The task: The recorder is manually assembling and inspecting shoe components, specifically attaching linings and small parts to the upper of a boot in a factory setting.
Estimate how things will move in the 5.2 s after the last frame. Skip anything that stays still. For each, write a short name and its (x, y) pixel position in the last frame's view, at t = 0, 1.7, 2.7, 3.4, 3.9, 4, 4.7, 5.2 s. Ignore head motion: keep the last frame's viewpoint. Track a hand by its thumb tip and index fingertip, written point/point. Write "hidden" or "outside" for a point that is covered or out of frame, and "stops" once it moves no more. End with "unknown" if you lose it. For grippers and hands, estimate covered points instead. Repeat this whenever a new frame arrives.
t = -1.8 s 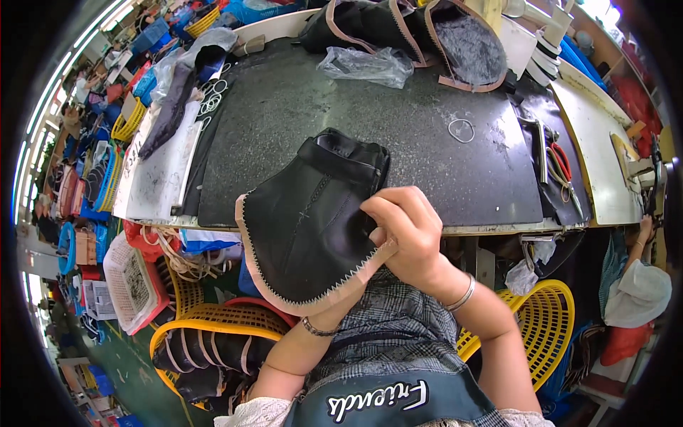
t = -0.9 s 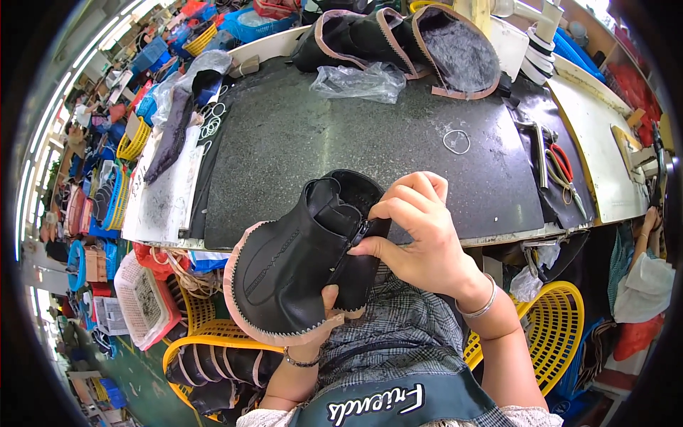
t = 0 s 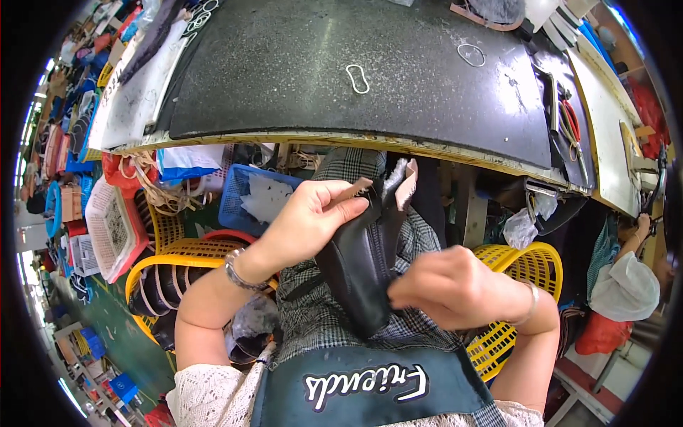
black boot upper with pink trim: (363, 256) (335, 276) (335, 280) (330, 259) (271, 167) (273, 137) (342, 118) (325, 135)
left hand: (362, 209)/(370, 208) (324, 202)/(325, 208) (334, 205)/(331, 215) (309, 179)/(309, 190) (246, 199)/(264, 190) (283, 192)/(272, 179) (370, 178)/(393, 139) (358, 164)/(366, 128)
right hand: (416, 293)/(404, 284) (338, 233)/(346, 214) (343, 225)/(344, 213) (351, 252)/(342, 230) (345, 241)/(319, 187) (326, 192)/(314, 134) (430, 109)/(432, 91) (409, 112)/(449, 33)

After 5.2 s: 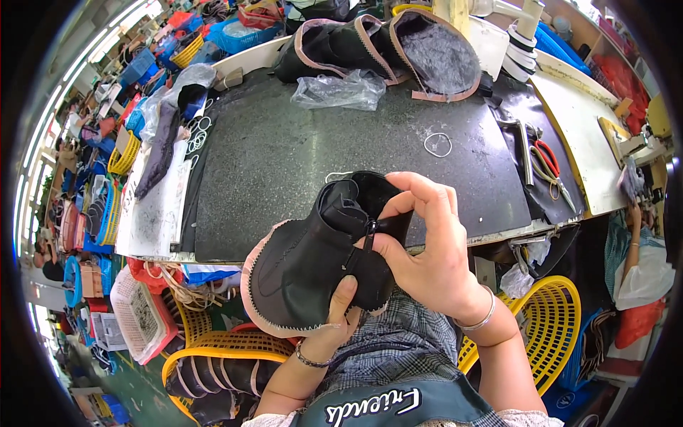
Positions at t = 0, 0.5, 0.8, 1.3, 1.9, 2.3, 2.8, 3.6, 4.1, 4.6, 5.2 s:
black boot upper with pink trim: (322, 256) (521, 56) (446, 54) (190, 32) (299, 387) (297, 390) hidden hidden hidden hidden hidden
nested stack of black boot uppers: (379, 51) (379, 51) (352, 50) (111, 182) (235, 400) (239, 389) hidden hidden hidden (230, 394) (230, 394)
pile of flat fur-lined boot uppers: hidden hidden hidden hidden hidden hidden (488, 361) (469, 341) (491, 338) (591, 324) (177, 161)
left hand: (348, 284)/(352, 249) (338, 136)/(328, 116) (303, 51)/(289, 36) (77, 197)/(57, 154) (264, 387)/(232, 392) (260, 393)/(228, 392) (374, 319)/(388, 301) (477, 357)/(465, 331) (490, 368)/(498, 345) (557, 400)/(593, 383) (192, 193)/(186, 157)
right hand: (376, 244)/(390, 179) (487, 84)/(498, 70) (387, 58)/(399, 58) (162, 149)/(163, 135) (288, 401)/(281, 390) (418, 283)/(417, 270) (511, 380)/(515, 386) (468, 355)/(467, 358) (474, 353)/(470, 349) (530, 368)/(525, 357) (295, 228)/(281, 199)

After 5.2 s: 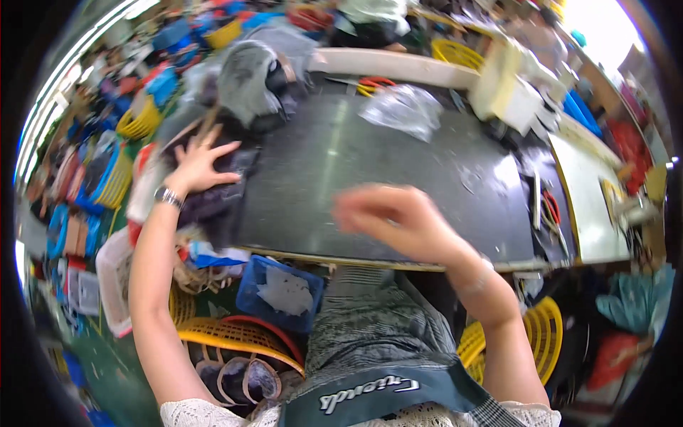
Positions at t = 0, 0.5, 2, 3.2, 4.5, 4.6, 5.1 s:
pile of flat fur-lined boot uppers: (226, 133) (244, 125) (226, 171) stops
black fur-lined boot upper with zipper: hidden hidden hidden hidden (230, 111) (221, 118) (353, 310)
clear plastic bag of zipper sliders: (402, 110) (402, 110) (402, 106) (419, 64) (406, 90) stops
left hand: (234, 169)/(234, 132) (221, 125)/(229, 104) (371, 120)/(376, 105) (390, 78)/(392, 82) (205, 160)/(202, 152) (186, 175)/(183, 167) (312, 374)/(311, 370)
right hand: (366, 221)/(353, 194) (468, 364)/(472, 369) (426, 63)/(426, 72) (407, 84)/(405, 84) (440, 151)/(436, 144) (447, 141)/(443, 140) (367, 296)/(358, 242)

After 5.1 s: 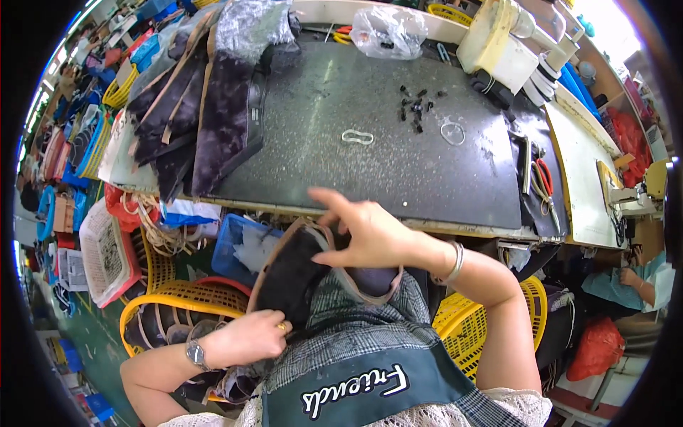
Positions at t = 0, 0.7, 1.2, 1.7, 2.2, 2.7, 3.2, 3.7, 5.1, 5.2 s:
black fur-lined boot upper with zipper: (315, 272) (368, 278) (356, 271) (362, 261) (370, 271) (369, 271) (372, 271) (373, 272) (380, 282) (379, 284)
single black zipper slider: hidden hidden hidden hidden (432, 132) (370, 212) (361, 213) (365, 212) hidden hidden
left hand: (271, 343)/(271, 338) (329, 255)/(326, 253) (315, 248)/(318, 238) (333, 228)/(339, 217) (356, 230)/(369, 225) (360, 242)/(351, 202) (364, 242)/(351, 196) (368, 243)/(354, 198) (344, 256)/(351, 246) (361, 291)/(371, 281)
right hand: (329, 257)/(322, 195) (422, 264)/(430, 236) (356, 249)/(339, 232) (392, 177)/(391, 169) (428, 131)/(431, 129) (374, 206)/(372, 202) (369, 211)/(369, 208) (370, 214)/(369, 209) (434, 296)/(427, 282) (413, 285)/(421, 270)

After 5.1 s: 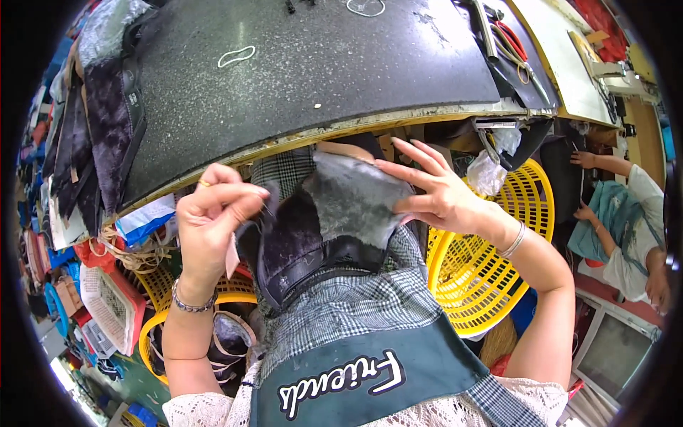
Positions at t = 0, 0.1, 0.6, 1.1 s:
black fur-lined boot upper with zipper: (326, 222) (319, 227) (295, 245) (317, 257)
left hand: (260, 209)/(262, 194) (293, 248)/(300, 230) (298, 233)/(304, 231) (316, 250)/(322, 245)
right hand: (411, 213)/(394, 200) (373, 211)/(374, 189) (289, 201)/(255, 187) (324, 194)/(302, 179)

